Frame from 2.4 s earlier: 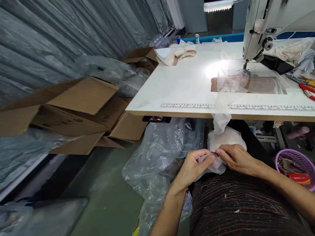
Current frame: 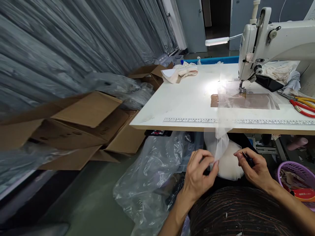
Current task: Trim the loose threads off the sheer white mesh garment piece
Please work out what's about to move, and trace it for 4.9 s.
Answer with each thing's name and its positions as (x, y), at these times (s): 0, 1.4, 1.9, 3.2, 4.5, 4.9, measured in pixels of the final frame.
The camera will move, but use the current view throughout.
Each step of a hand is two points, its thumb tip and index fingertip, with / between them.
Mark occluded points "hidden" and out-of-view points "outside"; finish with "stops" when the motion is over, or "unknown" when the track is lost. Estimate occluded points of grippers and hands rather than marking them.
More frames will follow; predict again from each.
blue-handled thread snips: (247, 158) (222, 154) (221, 156) (238, 165) (238, 160) (237, 161)
sheer white mesh piece: (218, 144) (222, 169) (221, 170) (225, 172) (233, 176) (234, 178)
left hand: (214, 160)/(217, 164) (223, 157)/(222, 156) (224, 157)/(221, 160) (227, 167)/(225, 166) (229, 172)/(227, 172) (235, 173)/(234, 164)
right hand: (236, 155)/(234, 159) (221, 150)/(221, 160) (220, 153)/(223, 162) (230, 165)/(225, 164) (228, 164)/(235, 174) (229, 169)/(235, 176)

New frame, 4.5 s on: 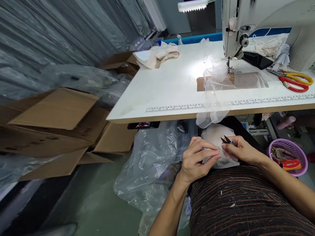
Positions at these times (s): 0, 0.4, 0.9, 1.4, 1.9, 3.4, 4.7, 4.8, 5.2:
blue-handled thread snips: (228, 141) (227, 142) (233, 142) (234, 145) (233, 144) (231, 142) (243, 142) (244, 141) (242, 130)
sheer white mesh piece: (222, 156) (224, 158) (224, 157) (225, 156) (223, 156) (226, 153) (224, 141) (226, 141) (220, 142)
left hand: (219, 153)/(218, 154) (226, 154)/(224, 146) (219, 153)/(221, 140) (222, 145)/(220, 148) (224, 147)/(223, 150) (228, 149)/(225, 154) (216, 134)/(213, 129) (228, 142)/(224, 131) (231, 150)/(230, 134)
right hand: (218, 146)/(226, 155) (219, 150)/(225, 156) (222, 150)/(227, 150) (222, 152)/(226, 153) (222, 147)/(227, 154) (230, 141)/(230, 150) (234, 143)/(239, 146) (235, 143)/(239, 144) (234, 131)/(234, 133)

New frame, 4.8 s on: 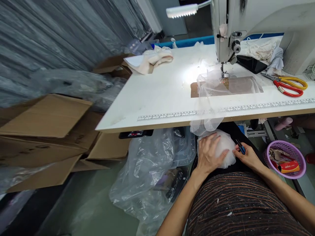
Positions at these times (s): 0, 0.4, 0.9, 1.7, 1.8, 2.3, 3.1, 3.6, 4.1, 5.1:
blue-handled thread snips: (241, 147) (238, 137) (220, 144) (220, 168) (223, 163) (210, 162) (213, 158) (230, 151) (230, 159) (230, 159)
sheer white mesh piece: (221, 149) (217, 149) (214, 148) (214, 148) (214, 148) (214, 148) (214, 148) hidden hidden hidden
sheer white mesh piece: (204, 125) (204, 125) (204, 123) (210, 183) (213, 184) (211, 183) (214, 183) (211, 168) (207, 179) (211, 172)
left hand: (224, 148)/(220, 137) (229, 156)/(227, 139) (198, 132)/(197, 131) (208, 168)/(205, 166) (213, 168)/(204, 172) (207, 166)/(207, 165) (211, 164)/(211, 165) (203, 158)/(204, 160) (211, 148)/(217, 156) (214, 150)/(219, 161)
right hand: (232, 149)/(236, 149) (230, 138)/(230, 139) (214, 143)/(207, 144) (210, 172)/(205, 172) (212, 167)/(210, 168) (207, 157)/(213, 170) (211, 155)/(213, 166) (216, 161)/(220, 158) (218, 162)/(215, 164) (216, 162)/(216, 168)

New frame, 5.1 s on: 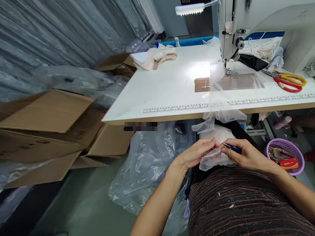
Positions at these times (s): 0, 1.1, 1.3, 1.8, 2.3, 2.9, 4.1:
blue-handled thread snips: (233, 147) (228, 143) (226, 144) (225, 144) (239, 162) (243, 138) (232, 138)
sheer white mesh piece: (215, 159) (224, 145) (225, 145) (223, 144) (213, 152) (225, 134) (216, 130)
left hand: (218, 138)/(221, 151) (223, 146)/(210, 140) (224, 146)/(211, 138) (225, 147)/(211, 138) (228, 171)/(216, 132) (212, 133)/(212, 124) (195, 127)/(195, 128)
right hand: (220, 150)/(219, 156) (228, 136)/(226, 155) (225, 139)/(226, 156) (225, 142)/(228, 151) (224, 169)/(225, 173) (235, 138)/(237, 142) (226, 136)/(224, 139)

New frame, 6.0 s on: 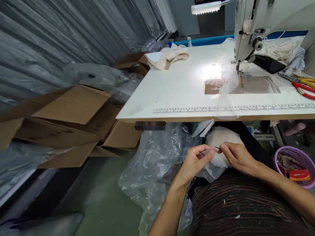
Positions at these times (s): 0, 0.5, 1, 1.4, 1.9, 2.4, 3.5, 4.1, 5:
blue-handled thread snips: (219, 148) (231, 154) (251, 144) (258, 138) (235, 159) (235, 162) (220, 145) (240, 150) (228, 134)
sheer white mesh piece: (214, 167) (218, 166) (226, 147) (231, 147) (231, 147) hidden hidden hidden hidden
sheer white mesh piece: (204, 128) (204, 128) (204, 128) (210, 125) (216, 146) (225, 161) (215, 164) (226, 162) (229, 159)
sheer white mesh piece: hidden hidden hidden hidden hidden hidden (217, 127) (217, 127) (218, 133)
left hand: (217, 152)/(217, 154) (223, 151)/(223, 153) (204, 134)/(196, 127) (198, 131)/(199, 130) (213, 162)/(219, 163) (223, 150)/(224, 146) (218, 146)/(217, 151) (225, 148)/(223, 147) (214, 144)/(211, 136)
right hand: (218, 145)/(218, 156) (221, 154)/(223, 158) (244, 143)/(244, 145) (248, 134)/(248, 138) (224, 157)/(220, 156) (225, 162)/(223, 167) (219, 142)/(224, 155) (229, 150)/(232, 156) (215, 136)/(221, 142)

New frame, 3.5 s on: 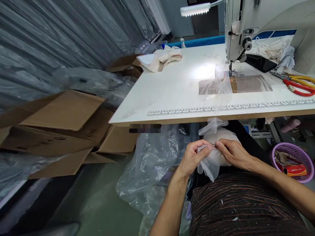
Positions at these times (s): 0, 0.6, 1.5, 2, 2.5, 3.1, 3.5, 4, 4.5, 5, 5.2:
blue-handled thread snips: (216, 145) (235, 149) (223, 134) (229, 165) (216, 147) (219, 146) (244, 166) (247, 143) (232, 138) (243, 138) (245, 143)
sheer white mesh piece: (210, 164) (222, 161) (225, 158) hidden hidden hidden hidden hidden hidden hidden hidden
sheer white mesh piece: (213, 126) (213, 126) (212, 133) (212, 172) (213, 170) (213, 170) (215, 185) (227, 149) stops
left hand: (214, 146)/(212, 150) (221, 147)/(220, 146) (209, 144)/(206, 136) (215, 155)/(213, 157) (216, 152)/(216, 152) (217, 151)/(216, 154) (219, 170)/(219, 165) (216, 143)/(216, 136) (231, 155)/(227, 133) (219, 150)/(210, 138) (217, 137)/(215, 139)
right hand: (214, 142)/(220, 155) (225, 149)/(228, 155) (210, 135)/(216, 142) (216, 169)/(227, 175) (215, 144)/(219, 155) (216, 147)/(219, 154) (231, 167)/(237, 174) (239, 142)/(237, 139) (228, 136)/(223, 135) (235, 134)/(230, 134) (236, 139)/(228, 138)

